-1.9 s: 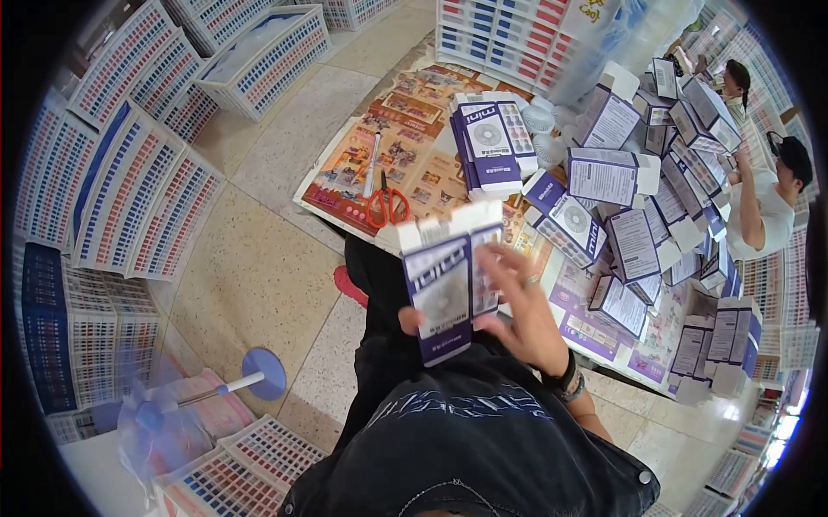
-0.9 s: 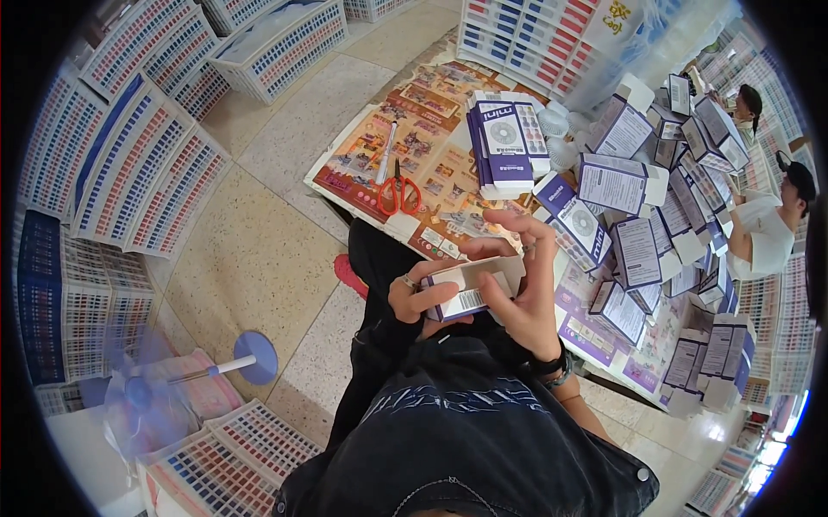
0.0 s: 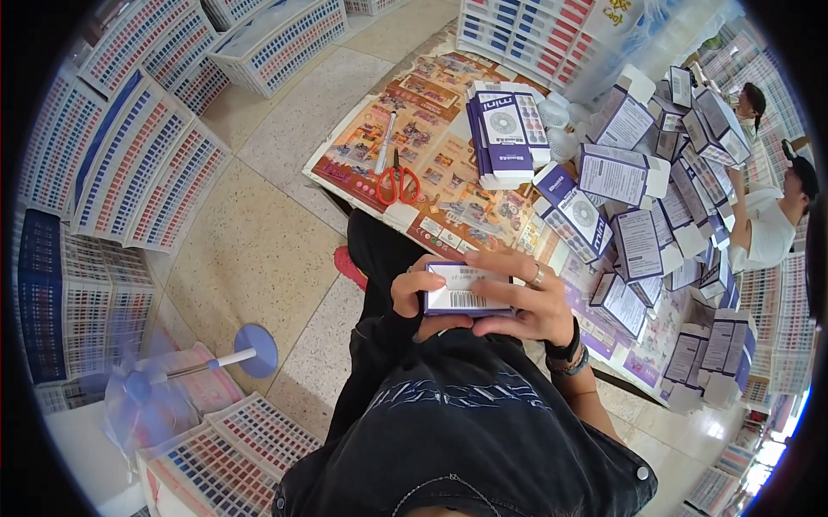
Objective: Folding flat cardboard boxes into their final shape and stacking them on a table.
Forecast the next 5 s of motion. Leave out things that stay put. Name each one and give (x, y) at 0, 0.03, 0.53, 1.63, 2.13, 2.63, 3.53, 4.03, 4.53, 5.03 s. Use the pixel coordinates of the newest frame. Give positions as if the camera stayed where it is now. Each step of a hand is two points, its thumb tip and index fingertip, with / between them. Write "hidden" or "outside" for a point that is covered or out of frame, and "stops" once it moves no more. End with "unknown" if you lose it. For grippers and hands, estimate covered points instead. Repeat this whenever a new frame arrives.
purple and white mini fan box: (468, 288) (471, 290) (738, 246) (735, 263) stops
purple and white mini fan box: (511, 129) (511, 129) (511, 129) (505, 147) (471, 268) (478, 256) (455, 278) (466, 279) (466, 280) (482, 277)
left hand: (475, 324)/(437, 276) (477, 327)/(440, 279) (483, 305)/(472, 239) (426, 233)/(445, 215) (438, 305)/(459, 224) (469, 308)/(431, 224) (472, 310)/(439, 277) (481, 316)/(438, 277) (480, 310)/(436, 276) (487, 307)/(444, 255)
right hand: (477, 338)/(476, 285) (478, 339)/(478, 283) (721, 254)/(733, 256) (496, 211)/(494, 180) (465, 277)/(499, 209) (492, 263)/(502, 228) (478, 274)/(465, 235) (498, 280)/(500, 226) (470, 285)/(466, 264) (491, 305)/(487, 255)

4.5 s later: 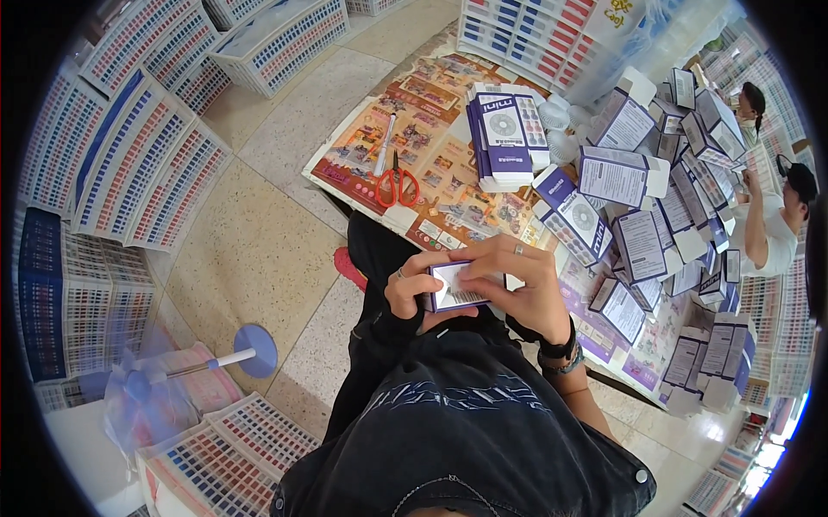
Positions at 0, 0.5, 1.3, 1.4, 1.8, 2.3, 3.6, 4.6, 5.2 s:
purple and white mini fan box: (463, 284) (483, 281) (710, 172) hidden hidden hidden hidden hidden hidden
purple and white mini fan box: (510, 131) (510, 131) (510, 131) (510, 131) (504, 136) (476, 182) (470, 276) (481, 278) (758, 188)
left hand: (478, 313)/(434, 280) (485, 311)/(442, 259) (478, 295)/(457, 239) (483, 293)/(465, 238) (428, 244)/(441, 219) (406, 221)/(447, 204) (477, 304)/(453, 280) (483, 317)/(452, 276) (471, 309)/(458, 235)
right hand: (468, 288)/(463, 268) (488, 309)/(484, 259) (681, 161)/(696, 152) (572, 161)/(584, 130) (490, 205)/(488, 170) (488, 245)/(479, 221) (495, 269)/(496, 216) (489, 316)/(481, 278) (753, 194)/(765, 205)

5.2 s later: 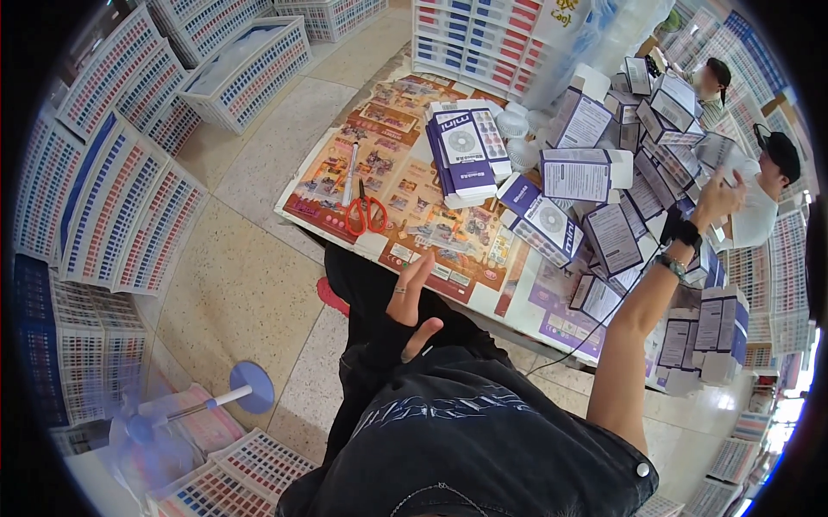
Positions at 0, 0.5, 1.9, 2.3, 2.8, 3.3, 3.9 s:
purple and white mini fan box: (724, 160) (658, 101) hidden hidden hidden hidden hidden
flat purple and white mini fan box: (468, 147) (470, 147) (454, 249) (471, 257) stops
purple and white mini fan box: hidden hidden (687, 173) (715, 136) hidden hidden hidden
purple and white mini fan box: hidden hidden (657, 207) (657, 207) (657, 207) (637, 197) (573, 214)
left hand: (446, 325)/(425, 256) (407, 274)/(416, 239) (418, 247)/(459, 228) (436, 256)/(472, 236) (445, 261)/(475, 239) (450, 267)/(477, 240) (448, 273)/(476, 247)
right hand: (721, 167)/(735, 175) (449, 199)/(457, 161) (589, 238)/(590, 197) (697, 124)/(718, 133) (650, 191)/(662, 172) (604, 220)/(640, 207) (552, 266)/(555, 224)

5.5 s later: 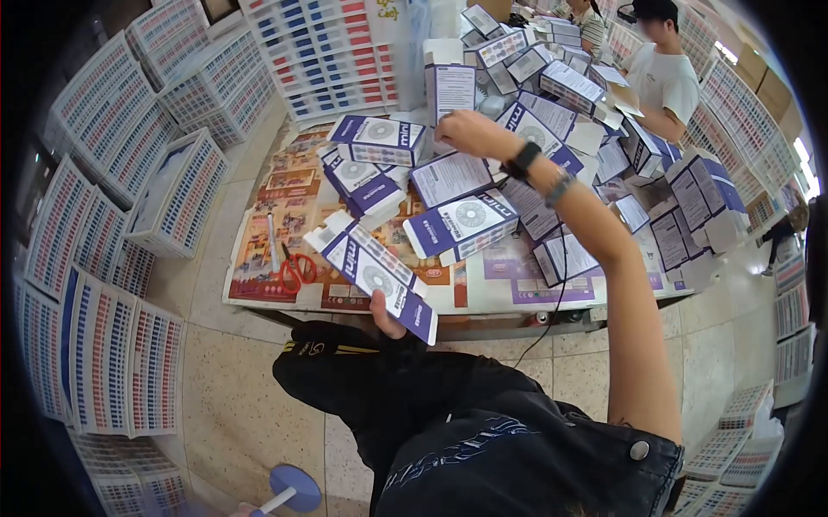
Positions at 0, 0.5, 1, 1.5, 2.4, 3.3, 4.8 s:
flat purple and white mini fan box: (375, 275) (384, 278) (387, 282) (384, 286) stops
purple and white mini fan box: (452, 93) (452, 93) (452, 93) (459, 72) (487, 49) hidden hidden
purple and white mini fan box: hidden hidden hidden hidden hidden (505, 98) (487, 70)
left hand: (379, 297)/(362, 258) (386, 303)/(380, 260) (393, 313)/(379, 265) (391, 321)/(365, 273) (399, 332)/(366, 284) (391, 315)/(377, 270) (399, 327)/(363, 284)
right hand: (442, 140)/(436, 138) (455, 166)/(451, 168) (472, 158)/(472, 159) (457, 149)/(455, 147) (455, 77)/(460, 56) (489, 142)/(478, 124) (491, 129)/(490, 126)

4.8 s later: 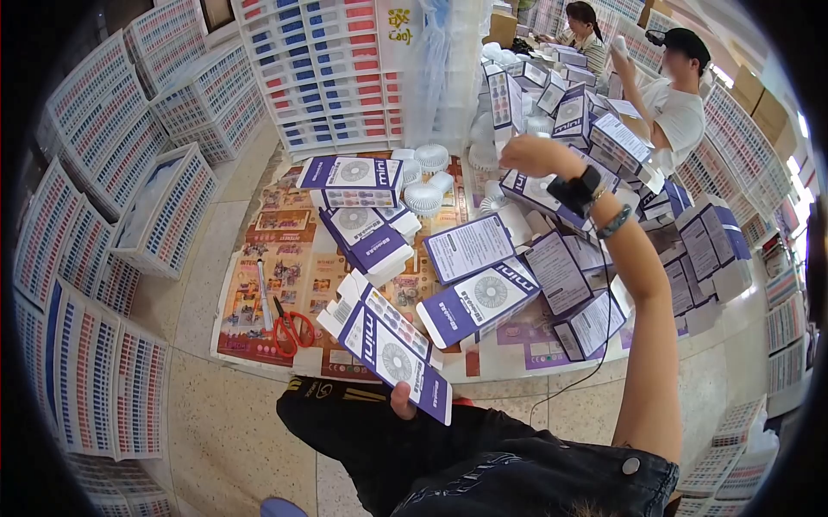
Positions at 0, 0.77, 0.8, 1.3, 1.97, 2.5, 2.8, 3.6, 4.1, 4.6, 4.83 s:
purple and white mini fan box: (506, 103) (511, 54) (513, 53) hidden hidden hidden hidden hidden hidden hidden hidden
small white handheld fan: (424, 196) (424, 196) (424, 196) (424, 196) (424, 196) (424, 196) (431, 193) (529, 36) hidden hidden hidden
small white handheld fan: (431, 158) (431, 158) (431, 158) (431, 158) (431, 158) (431, 158) (431, 158) (431, 158) (431, 158) (437, 160) (515, 85)
left hand: (406, 389)/(365, 340) (415, 396)/(371, 343) (420, 395)/(371, 344) (421, 391)/(370, 341) (404, 395)/(352, 338) (393, 393)/(347, 339) (397, 391)/(355, 334) (398, 394)/(362, 338) (403, 392)/(364, 329) (399, 387)/(363, 330) (425, 390)/(362, 351)
right hand: (506, 170)/(504, 164) (499, 136)/(487, 131) (496, 132)/(487, 126) (486, 108)/(486, 103) (516, 79)/(529, 71) (493, 60)/(496, 55) (449, 195)/(428, 171) (537, 46)/(549, 37) (471, 154)/(462, 138) (461, 174)/(439, 145) (531, 105)/(516, 74)

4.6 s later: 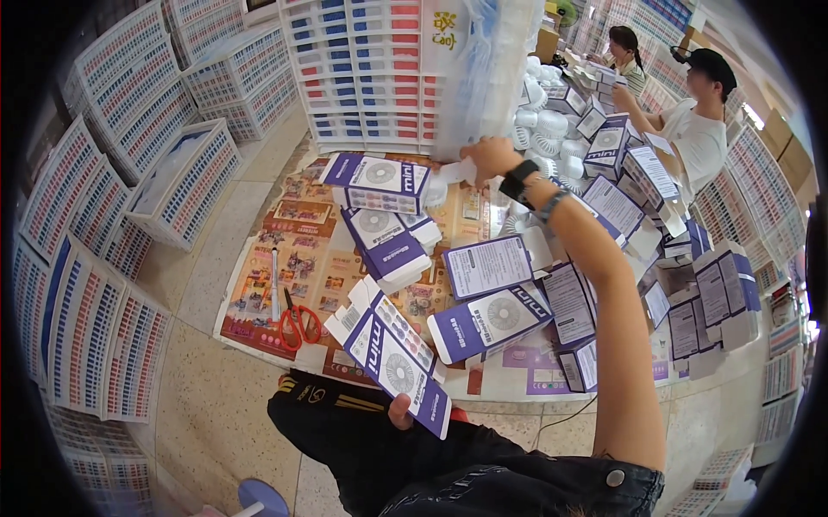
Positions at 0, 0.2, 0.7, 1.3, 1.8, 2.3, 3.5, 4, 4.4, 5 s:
purple and white mini fan box: (568, 212) (568, 212) (568, 212) (568, 212) (568, 212) (568, 212) (568, 212) (579, 225) (563, 218) (563, 218)
small white handheld fan: (463, 169) (553, 103) hidden hidden hidden hidden hidden hidden hidden hidden
small white handheld fan: (436, 189) (436, 189) (436, 189) (436, 191) (564, 80) hidden hidden hidden hidden hidden
small white handheld fan: (516, 213) (516, 213) (516, 213) (516, 213) (516, 213) (516, 213) (516, 213) (516, 213) (516, 213) (549, 100)
left hand: (396, 397)/(368, 333) (422, 401)/(364, 354) (380, 402)/(341, 354) (385, 393)/(355, 334) (391, 398)/(345, 337) (389, 398)/(346, 341) (391, 395)/(343, 335) (389, 396)/(359, 334) (380, 401)/(348, 338) (364, 384)/(349, 373)
right hand: (486, 186)/(467, 153) (564, 126)/(554, 91) (556, 73)/(557, 62) (442, 211)/(419, 184) (571, 76)/(562, 78) (528, 135)/(521, 124) (531, 172)/(516, 158) (528, 218)/(509, 196) (521, 196)/(509, 175) (533, 112)/(542, 100)

